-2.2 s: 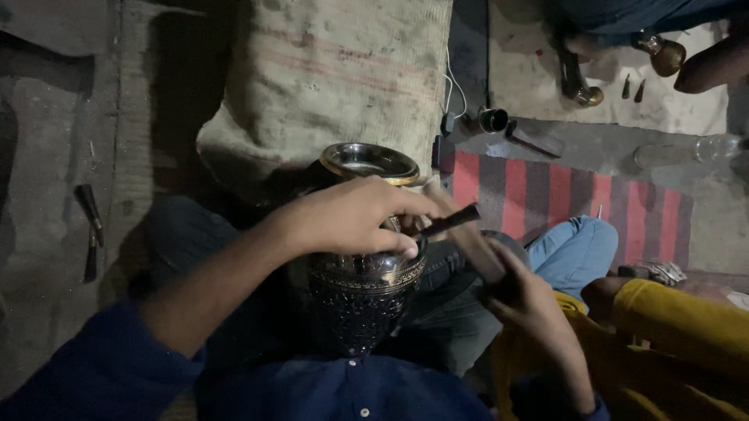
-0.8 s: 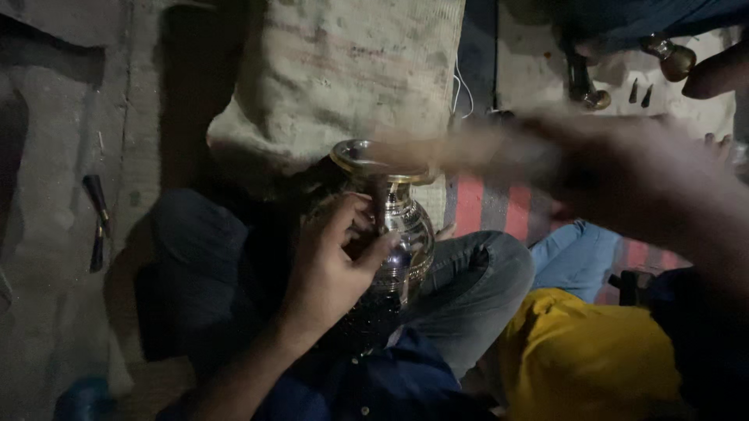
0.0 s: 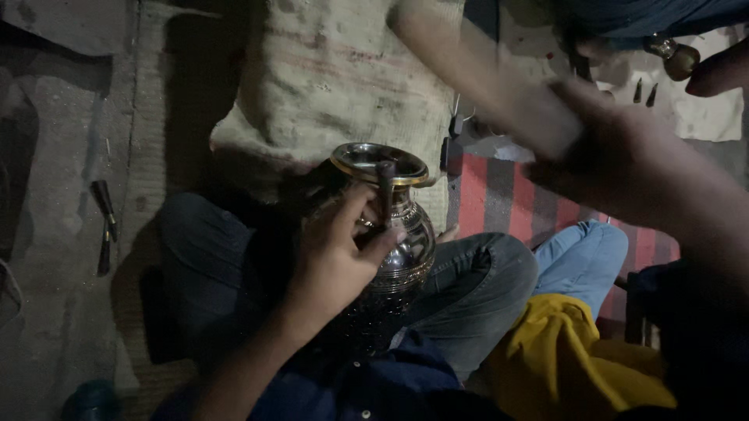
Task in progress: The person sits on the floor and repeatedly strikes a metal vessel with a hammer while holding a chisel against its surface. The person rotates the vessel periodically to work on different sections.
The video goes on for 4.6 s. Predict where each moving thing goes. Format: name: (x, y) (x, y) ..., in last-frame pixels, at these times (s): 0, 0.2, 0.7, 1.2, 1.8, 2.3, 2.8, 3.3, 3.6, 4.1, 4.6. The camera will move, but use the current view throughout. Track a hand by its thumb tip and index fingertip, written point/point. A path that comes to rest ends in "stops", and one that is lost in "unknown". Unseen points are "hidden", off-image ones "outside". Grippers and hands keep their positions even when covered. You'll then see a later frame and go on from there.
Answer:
engraved metal vase: (372, 255) (364, 271) (382, 260) (373, 249) (364, 229) (359, 248) (336, 251) (340, 246) (340, 252) (349, 249) (337, 261)
dark metal chisel: (386, 194) (393, 219) (448, 243) (460, 245) (468, 231) (470, 255) (451, 209) (448, 257) (451, 206) (463, 202) (415, 170)
wooden stick hammer: (509, 99) (508, 158) (463, 239) (548, 316) (501, 309) (544, 337) (564, 278) (530, 344) (517, 310) (546, 282) (547, 172)
left hand: (406, 230)/(387, 183) (406, 245)/(402, 200) (417, 264)/(441, 247) (420, 255)/(452, 239) (424, 237)/(467, 225) (416, 261)/(452, 255) (397, 248)/(419, 224) (392, 262)/(432, 255) (405, 243)/(441, 212) (411, 237)/(445, 213) (390, 222)/(400, 172)
right hand: (537, 161)/(529, 116) (543, 200)/(534, 151) (462, 291)/(480, 248) (509, 336)/(557, 307) (474, 336)/(509, 299) (501, 349)/(552, 321) (522, 334)/(566, 284) (487, 343)/(535, 314) (483, 356)/(526, 298) (519, 321)/(547, 269) (545, 248)/(559, 174)

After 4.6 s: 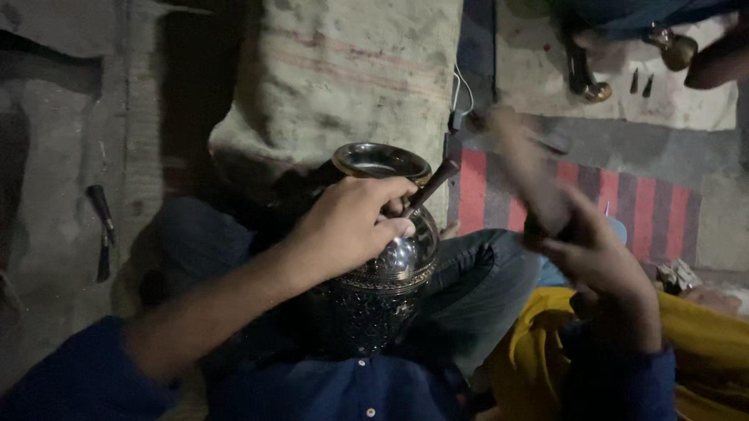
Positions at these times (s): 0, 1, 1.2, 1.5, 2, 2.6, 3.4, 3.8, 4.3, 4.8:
engraved metal vase: (373, 257) (379, 252) (378, 248) (369, 249) (359, 253) (304, 226) (267, 202) (266, 197) (270, 197) (275, 201)
dark metal chisel: (428, 189) (461, 241) (434, 178) (258, 162) (238, 149) (332, 124) (272, 96) (283, 90) (332, 110) (353, 132)
wooden stick hammer: (532, 181) (550, 294) (586, 276) (467, 223) (454, 258) (459, 165) (413, 67) (431, 12) (483, 77) (490, 157)
left hand: (411, 228)/(417, 191) (421, 254)/(453, 241) (416, 219)/(434, 180) (297, 189)/(287, 159) (282, 150)/(272, 132) (329, 181)/(338, 116) (285, 149)/(271, 95) (292, 145)/(283, 89) (305, 168)/(331, 96) (312, 181)/(350, 122)
right hand: (532, 242)/(543, 182) (566, 295)/(558, 277) (530, 315)/(566, 285) (442, 256)/(447, 219) (422, 299)/(434, 255) (457, 230)/(478, 168) (465, 97)/(447, 29) (462, 112)/(449, 29) (465, 156)/(482, 82) (482, 209)/(508, 168)

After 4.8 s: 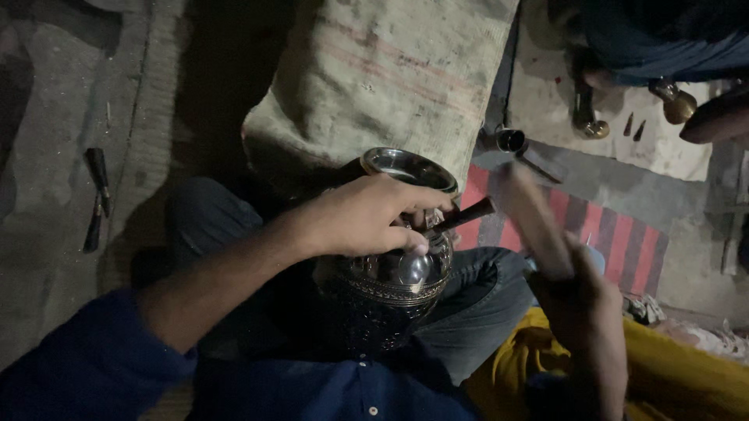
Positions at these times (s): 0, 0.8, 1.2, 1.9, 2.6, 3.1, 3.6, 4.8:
engraved metal vase: (387, 260) (406, 255) (406, 251) (396, 251) (391, 269) (394, 271) stops
dark metal chisel: (460, 218) (474, 229) (468, 222) (421, 204) (375, 195) (347, 215) (370, 213) (374, 207)
wooden stick hammer: (541, 234) (605, 294) (572, 253) (557, 163) (463, 137) (416, 85) (441, 108) (476, 101)
left hand: (424, 252)/(453, 205) (437, 255)/(471, 228) (436, 252)/(461, 225) (415, 235)/(422, 197) (394, 234)/(380, 207) (384, 246)/(363, 224) (402, 253)/(379, 203) (397, 247)/(369, 191)
right hand: (528, 274)/(553, 245) (558, 309)/(576, 295) (527, 287)/(549, 260) (551, 215)/(551, 184) (491, 144)/(485, 100) (470, 117)/(436, 76) (491, 134)/(465, 94) (500, 148)/(492, 86)

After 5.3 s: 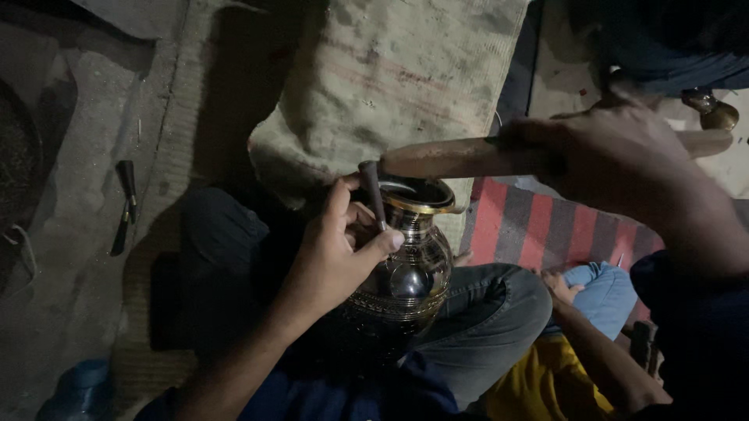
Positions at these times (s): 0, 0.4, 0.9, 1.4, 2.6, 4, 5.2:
engraved metal vase: (391, 269) (392, 272) (392, 275) (394, 280) (390, 281) (393, 282) (395, 287)
dark metal chisel: (374, 194) (385, 197) (432, 207) (469, 243) (442, 224) (378, 222) (433, 221)
wooden stick hammer: (515, 156) (486, 125) (542, 155) (565, 253) (547, 206) (470, 154) (553, 156)
left hand: (397, 235)/(373, 182) (401, 237)/(378, 178) (421, 252)/(428, 190) (432, 274)/(466, 232) (419, 264)/(431, 234) (397, 262)/(384, 237) (422, 265)/(426, 221)
right hand: (528, 162)/(513, 136) (520, 162)/(514, 94) (531, 213)/(525, 161) (529, 288)/(547, 257) (543, 251)/(552, 208) (517, 177)/(507, 140) (537, 221)/(536, 167)

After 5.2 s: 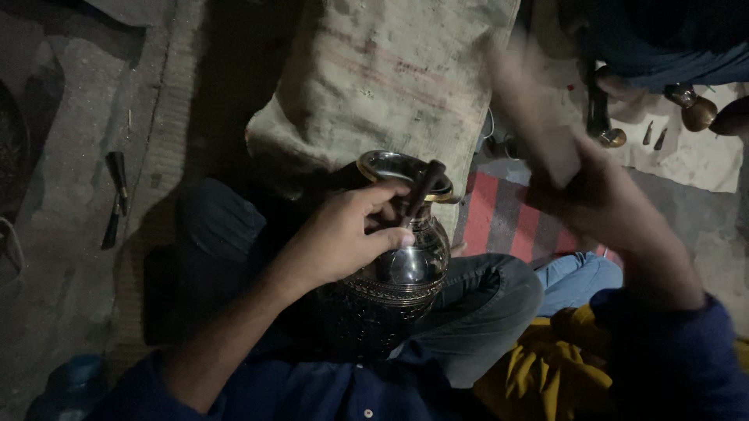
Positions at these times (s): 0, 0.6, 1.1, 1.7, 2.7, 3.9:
engraved metal vase: (384, 260) (382, 259) (378, 261) (371, 259) (400, 275) (397, 266)
dark metal chisel: (421, 193) (429, 201) (446, 237) (355, 180) (432, 238) (476, 284)
wooden stick hammer: (541, 126) (543, 170) (525, 238) (531, 304) (514, 267) (613, 353)
left hand: (411, 238)/(415, 194) (410, 240)/(418, 206) (409, 263)/(426, 240) (359, 216)/(369, 193) (433, 276)/(431, 241) (445, 301)/(474, 279)
right hand: (526, 192)/(524, 138) (525, 213)/(535, 165) (530, 270)/(547, 233) (493, 343)/(529, 300) (473, 319)/(525, 275) (544, 385)/(572, 340)

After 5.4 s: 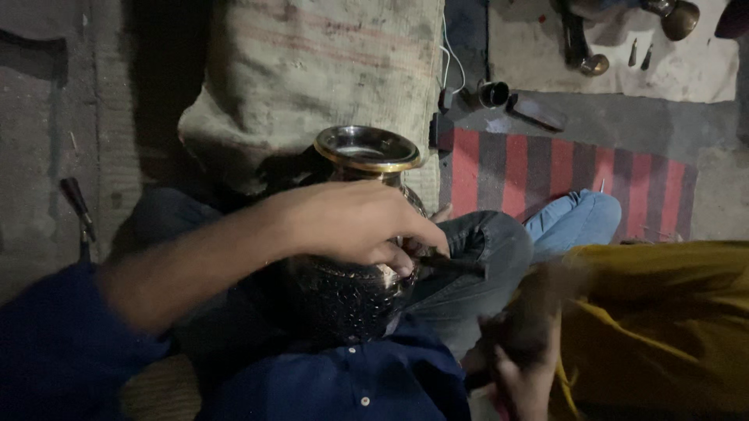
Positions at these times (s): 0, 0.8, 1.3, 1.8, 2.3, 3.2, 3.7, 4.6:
dark metal chisel: (451, 264) (387, 189) (392, 192) (444, 221) (457, 245) (437, 210) (397, 187) (425, 191)
wooden stick hammer: (536, 310) (496, 206) (557, 103) (557, 234) (484, 278) (579, 197) (495, 186) (610, 169)
left hand: (406, 276)/(444, 257) (390, 228)/(385, 189) (399, 228)/(388, 178) (421, 252)/(453, 202) (418, 264)/(455, 246) (412, 242)/(429, 209) (400, 224)/(395, 187) (412, 235)/(419, 187)
right hand: (493, 338)/(529, 305) (520, 225)/(524, 207) (531, 193)/(539, 125) (548, 277)/(567, 231) (480, 320)/(497, 277) (536, 269)/(540, 225) (521, 229)/(523, 188) (542, 234)/(556, 202)

